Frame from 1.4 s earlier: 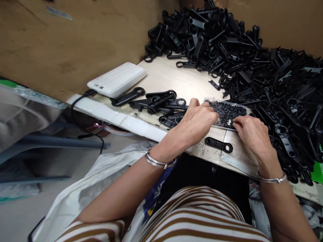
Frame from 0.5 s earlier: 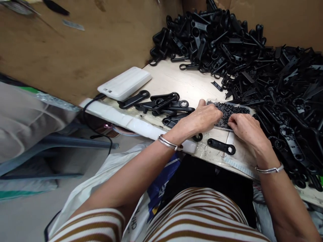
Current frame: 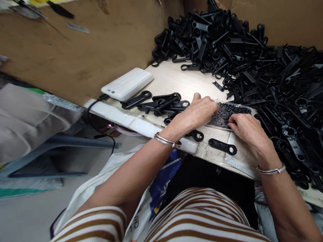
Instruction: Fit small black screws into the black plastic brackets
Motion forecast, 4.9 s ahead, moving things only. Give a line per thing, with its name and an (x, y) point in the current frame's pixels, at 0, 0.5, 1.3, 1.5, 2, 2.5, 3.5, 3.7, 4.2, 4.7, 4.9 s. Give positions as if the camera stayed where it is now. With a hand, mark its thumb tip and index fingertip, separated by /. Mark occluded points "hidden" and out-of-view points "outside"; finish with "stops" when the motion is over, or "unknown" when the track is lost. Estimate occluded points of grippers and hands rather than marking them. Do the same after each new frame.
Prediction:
small black screw: hidden hidden hidden hidden (236, 123) (225, 117) (233, 126) (234, 132) (235, 136) stops
left hand: (208, 111)/(210, 119) (211, 113)/(212, 120) (214, 114)/(215, 121) (214, 113)/(216, 120) (222, 117)/(225, 118) (224, 114)/(225, 116) (227, 127)/(232, 123) (230, 131)/(233, 125) (233, 137)/(235, 130) (233, 139)/(235, 134) (234, 140)/(235, 135)
right hand: (232, 123)/(231, 127) (235, 122)/(232, 127) (232, 123)/(229, 126) (234, 122)/(230, 125) (234, 124)/(236, 123) (225, 118)/(221, 116) (236, 129)/(234, 126) (238, 136)/(236, 129) (235, 138)/(236, 134) (235, 141)/(234, 139) (235, 140)/(234, 140)

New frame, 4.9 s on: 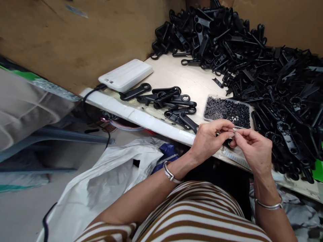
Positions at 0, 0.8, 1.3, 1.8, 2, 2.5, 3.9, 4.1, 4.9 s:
black plastic bracket: (226, 143) (228, 144) (228, 145) (229, 145) (229, 144) (229, 143) (316, 129) hidden hidden
black plastic bracket: (189, 122) (189, 122) (189, 122) (189, 122) (189, 122) (189, 122) (193, 125) (192, 128) (208, 127)
small black screw: (234, 131) (233, 146) hidden hidden hidden hidden hidden hidden hidden
left hand: (233, 133)/(234, 128) (220, 146)/(223, 146) (218, 146)/(223, 147) (220, 147)/(223, 148) (220, 147)/(223, 148) (224, 145)/(224, 147) (192, 123)/(201, 120) (191, 124)/(196, 127) (203, 121)/(207, 127)
right hand: (234, 133)/(233, 133) (236, 148)/(234, 150) (232, 148)/(230, 153) (234, 147)/(233, 154) (234, 146)/(234, 155) (240, 145)/(240, 147) (321, 131)/outside unknown

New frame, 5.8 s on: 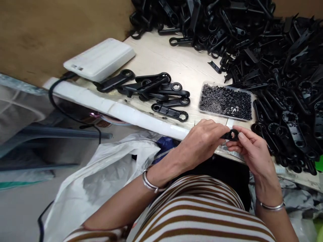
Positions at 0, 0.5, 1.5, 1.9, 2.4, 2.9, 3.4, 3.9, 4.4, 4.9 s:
black plastic bracket: (228, 135) (229, 139) (229, 142) (224, 136) (222, 137) stops
small black screw: hidden hidden hidden hidden hidden hidden hidden (240, 108) (238, 119) (240, 123)
left hand: (224, 137)/(228, 135) (225, 140)/(231, 137) (224, 144)/(231, 139) (220, 136)/(219, 139) (216, 98)/(216, 108) (216, 99)/(218, 107) (212, 100)/(214, 108) (221, 101)/(227, 102) (243, 118)/(233, 113) (243, 126)/(234, 119)
right hand: (237, 134)/(233, 128) (232, 141)/(229, 130) (234, 149)/(225, 136) (243, 128)/(237, 123) (238, 110)/(236, 114) (241, 112)/(236, 114) (241, 110)/(237, 114) (240, 110)/(242, 108) (238, 123)/(240, 117) (242, 128)/(243, 122)

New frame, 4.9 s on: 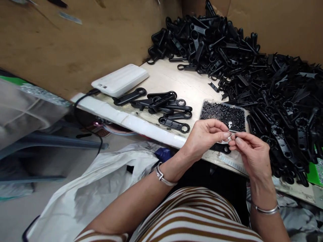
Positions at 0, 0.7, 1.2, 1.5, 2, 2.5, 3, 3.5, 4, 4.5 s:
small black screw: (234, 134) (234, 138) (232, 139) (233, 140) (236, 148) (228, 151) hidden hidden hidden hidden
left hand: (235, 136)/(228, 131) (240, 138)/(229, 135) (234, 140)/(230, 138) (229, 141)/(233, 142) (211, 149)/(216, 150) (213, 152)/(216, 153) (212, 152)/(217, 152) (213, 152)/(217, 154) (212, 148)/(216, 154) (214, 153)/(215, 158)
right hand: (235, 139)/(236, 134) (233, 142)/(237, 140) (232, 141)/(233, 139) (234, 142)/(231, 141) (237, 150)/(235, 152) (229, 152)/(227, 154) (227, 151)/(227, 160) (228, 150)/(229, 159) (231, 154)/(225, 158) (229, 150)/(230, 158)

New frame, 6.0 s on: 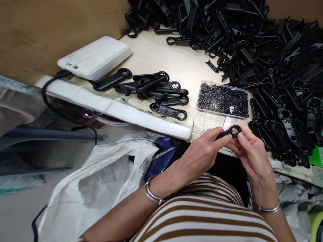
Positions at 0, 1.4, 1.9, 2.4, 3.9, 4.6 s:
black plastic bracket: (227, 133) (322, 104) hidden hidden hidden hidden
black plastic bracket: (169, 111) hidden (176, 114) (190, 111) (216, 135) (216, 135)
right hand: (237, 133)/(233, 127) outside unknown

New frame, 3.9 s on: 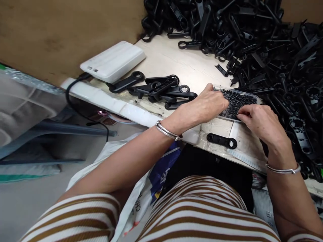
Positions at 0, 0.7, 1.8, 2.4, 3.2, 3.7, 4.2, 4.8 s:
small black screw: hidden hidden (238, 123) (244, 124) (244, 130) (243, 132) (242, 134) (243, 135)
left hand: (217, 103)/(215, 115) (215, 106)/(223, 111) (231, 123)/(239, 119) (235, 128)/(244, 124) (237, 131)/(248, 127) (238, 131)/(248, 130) (236, 133)/(250, 124) (238, 133)/(245, 128)
right hand: (240, 115)/(237, 116) (239, 112)/(236, 113) (241, 128)/(240, 123) (248, 130)/(247, 124) (243, 135)/(245, 132) (245, 137)/(245, 131) (246, 139)/(244, 133) (246, 140)/(245, 135)

